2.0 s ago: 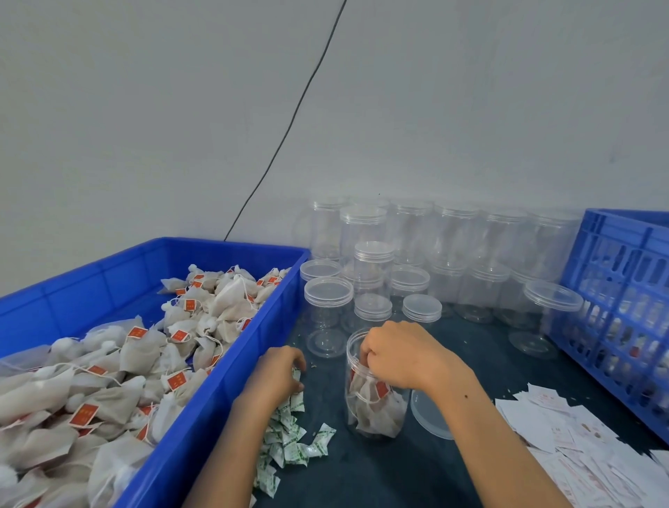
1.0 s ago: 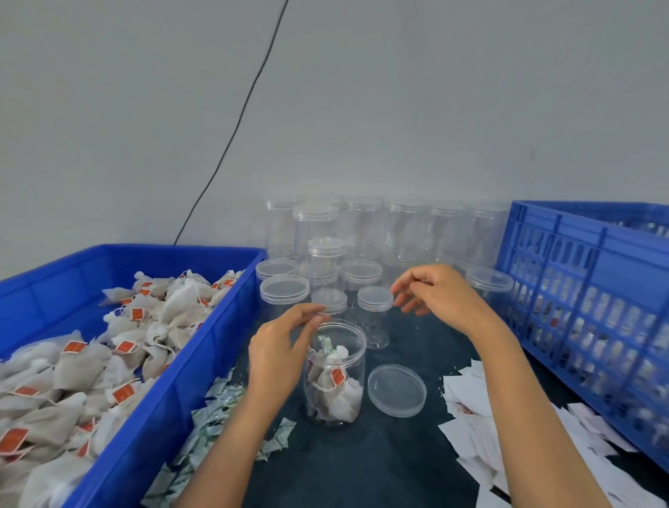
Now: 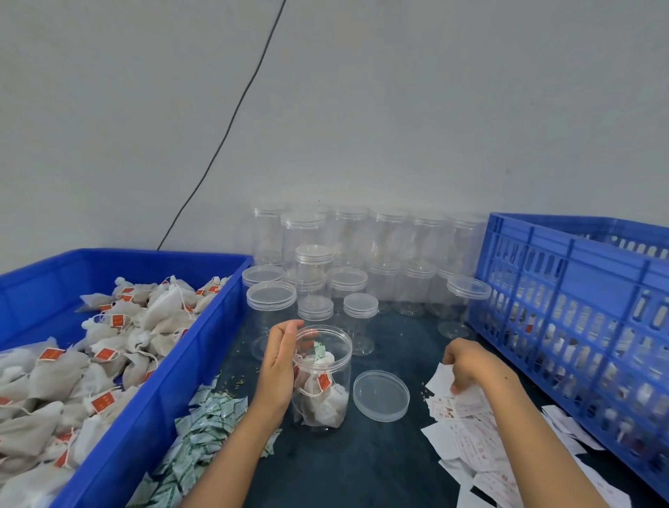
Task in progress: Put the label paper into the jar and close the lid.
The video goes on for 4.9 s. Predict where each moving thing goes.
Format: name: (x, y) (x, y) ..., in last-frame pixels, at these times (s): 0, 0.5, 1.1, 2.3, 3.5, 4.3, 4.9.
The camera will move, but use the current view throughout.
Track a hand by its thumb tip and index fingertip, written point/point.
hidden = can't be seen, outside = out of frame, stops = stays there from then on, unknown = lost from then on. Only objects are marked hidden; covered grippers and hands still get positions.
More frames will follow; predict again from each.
clear plastic jar: (321, 380) (321, 380) (320, 380) (321, 380) (327, 383) (334, 385) (323, 369)
white paper label: (467, 396) (475, 381) (463, 388) (453, 393) (330, 368) (341, 383) (326, 361)
left hand: (290, 325)/(306, 322) (291, 327)/(306, 325) (291, 326)/(306, 323) (292, 327)/(307, 327) (349, 402)/(323, 331) (360, 406)/(329, 327) (347, 392)/(307, 328)
right hand: (452, 391)/(448, 363) (458, 375)/(460, 364) (462, 372)/(462, 369) (458, 387)/(452, 386) (316, 352)/(316, 351) (341, 367)/(325, 366) (364, 382)/(379, 354)

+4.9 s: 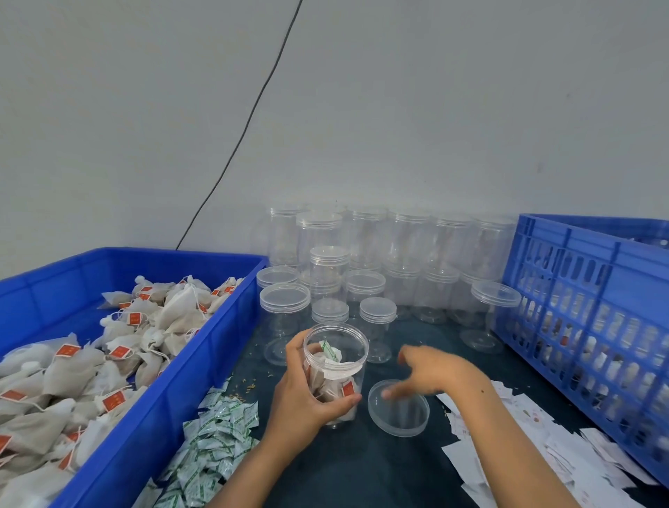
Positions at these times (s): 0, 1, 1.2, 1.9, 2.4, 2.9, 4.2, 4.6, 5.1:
clear plastic lid: (398, 408) (360, 312) (333, 334) (344, 336) (358, 330) (355, 331) (361, 333) (355, 327) (352, 322)
left hand: (361, 403)/(320, 333) (364, 398)/(322, 334) (362, 393)/(322, 337) (368, 401)/(333, 335) (364, 406)/(336, 351) (366, 404)/(339, 348) (370, 403)/(335, 339) stops
right hand: (380, 393)/(396, 362) (347, 314)/(372, 298) (321, 349)/(346, 323) (319, 351)/(321, 315) (340, 348)/(326, 306) (327, 331)/(334, 315) (332, 335)/(348, 284) (331, 331)/(344, 288) (326, 327)/(340, 304)

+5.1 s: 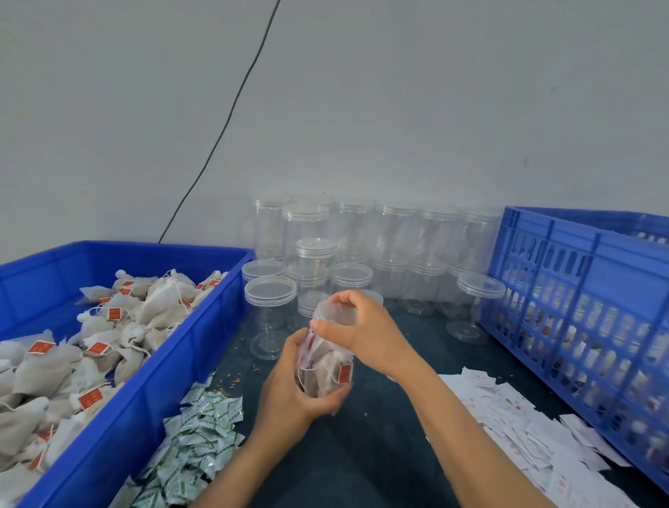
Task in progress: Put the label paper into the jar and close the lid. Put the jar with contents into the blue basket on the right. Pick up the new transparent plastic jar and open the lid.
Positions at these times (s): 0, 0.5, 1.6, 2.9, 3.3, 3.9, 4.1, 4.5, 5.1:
clear plastic jar: (326, 363) (330, 361) outside hidden hidden hidden hidden hidden hidden
clear plastic lid: (337, 314) (340, 312) outside hidden hidden hidden hidden hidden hidden
clear plastic jar: (473, 310) (473, 310) (473, 310) (473, 310) (473, 310) (473, 310) (473, 310) (472, 308) (420, 355)
clear plastic lid: (481, 285) (481, 285) (481, 285) (481, 285) (481, 285) (481, 285) (481, 285) (479, 284) (433, 319)
left hand: (351, 391)/(321, 334) (357, 389)/(322, 331) outside/(646, 111) outside (551, 199)/(571, 185) (438, 309)/(441, 297) (459, 305)/(448, 285) (487, 300)/(482, 273) (453, 371)/(417, 309)
right hand: (311, 319)/(326, 297) (311, 326)/(333, 293) outside outside/(663, 284) (576, 184)/(559, 175) (502, 282)/(511, 274) (496, 286)/(504, 286) (483, 282)/(488, 282) (407, 310)/(431, 302)

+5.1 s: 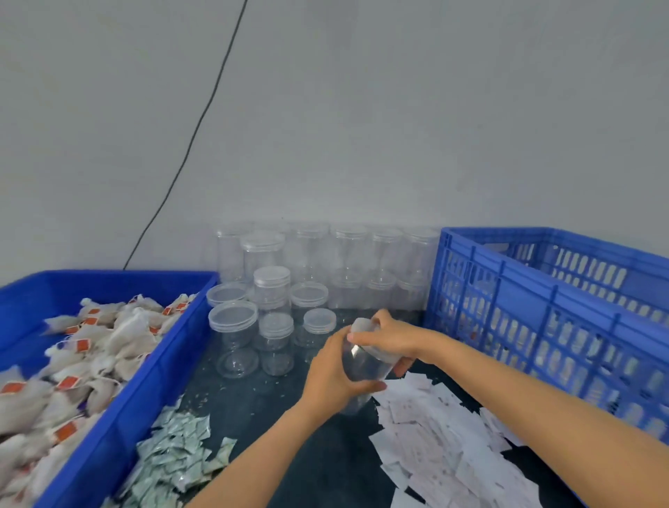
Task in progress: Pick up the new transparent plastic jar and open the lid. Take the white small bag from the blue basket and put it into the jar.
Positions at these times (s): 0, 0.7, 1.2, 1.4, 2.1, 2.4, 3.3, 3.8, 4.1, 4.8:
clear plastic jar: (364, 369) (313, 405) (318, 397) (316, 394) (317, 395) (317, 396) (279, 416) (273, 403) stops
clear plastic lid: (373, 337) (324, 368) (339, 380) (333, 376) (334, 376) (335, 378) (336, 405) stops
left hand: (385, 384)/(359, 330) (335, 424)/(318, 369) (337, 429)/(315, 361) (335, 427)/(311, 360) (333, 429)/(309, 359) (333, 429)/(310, 359) (292, 446)/(277, 382) (245, 426)/(252, 372) (151, 362)/(169, 330) (30, 465)/(46, 424)
right hand: (348, 334)/(373, 321) (311, 375)/(304, 340) (304, 386)/(315, 344) (328, 410)/(307, 346) (324, 405)/(304, 342) (309, 385)/(314, 355) (330, 430)/(347, 392) (301, 324)/(292, 325) (183, 324)/(165, 328) (89, 441)/(72, 427)

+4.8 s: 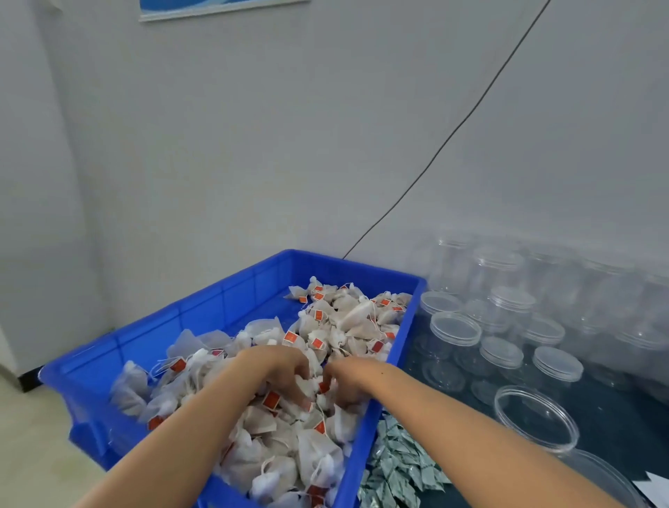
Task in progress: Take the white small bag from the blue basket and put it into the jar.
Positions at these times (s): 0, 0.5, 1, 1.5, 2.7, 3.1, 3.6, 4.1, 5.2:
bunch of white tea bags: hidden (345, 322) (329, 329) (341, 328) (341, 339) (344, 346) (355, 333) (460, 353) (482, 365)
left hand: (311, 402)/(311, 372) (297, 358)/(310, 349) (318, 316)/(324, 305) (317, 332)/(332, 317) (319, 348)/(319, 313) (325, 372)/(321, 363) (345, 309)/(361, 314) (489, 309)/(497, 325) (512, 367)/(498, 351)
right hand: (345, 401)/(327, 382) (340, 331)/(335, 327) (344, 313)/(336, 317) (335, 311)/(336, 308) (330, 331)/(341, 321) (333, 332)/(344, 315) (357, 320)/(356, 309) (472, 309)/(449, 314) (553, 323)/(552, 322)

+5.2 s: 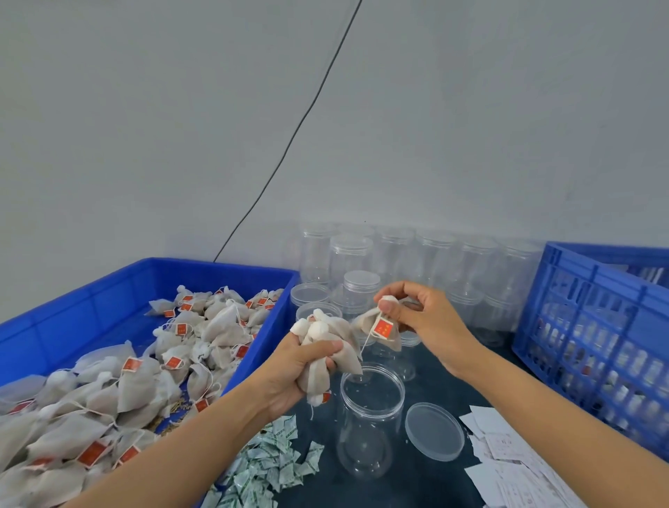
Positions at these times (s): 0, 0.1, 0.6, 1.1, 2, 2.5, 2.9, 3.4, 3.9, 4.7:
bunch of white tea bags: (324, 351) (318, 347) (328, 352) (320, 360) (297, 348) (307, 333) (334, 345) hidden hidden hidden
white tea bag with red tag: (379, 324) (378, 349) (364, 453) stops
white tea bag with red tag: hidden hidden hidden (358, 332) (365, 443) stops
white tea bag with red tag: hidden hidden hidden hidden (304, 358) (360, 338) (372, 417) stops
white tea bag with red tag: hidden hidden hidden hidden hidden hidden (352, 353) (360, 346) (369, 395) (374, 419)
white tea bag with red tag: hidden hidden hidden hidden hidden hidden (320, 339) (324, 345) (307, 343) (359, 358)
left hand: (345, 348)/(342, 333) (338, 343)/(339, 329) (343, 353)/(344, 344) (340, 351)/(340, 333) (309, 325)/(318, 327) (318, 326)/(319, 319) (345, 339)/(343, 329) (331, 331)/(345, 329) (306, 328)/(326, 332) (364, 357)/(347, 326)
right hand: (376, 300)/(375, 299) (371, 326)/(369, 325) (349, 319)/(346, 311) (353, 311)/(355, 313) (291, 384)/(305, 346) (368, 323)/(363, 320) (360, 342)/(354, 334) (356, 329)/(358, 328) (362, 387)/(357, 384) (351, 341)/(361, 341)

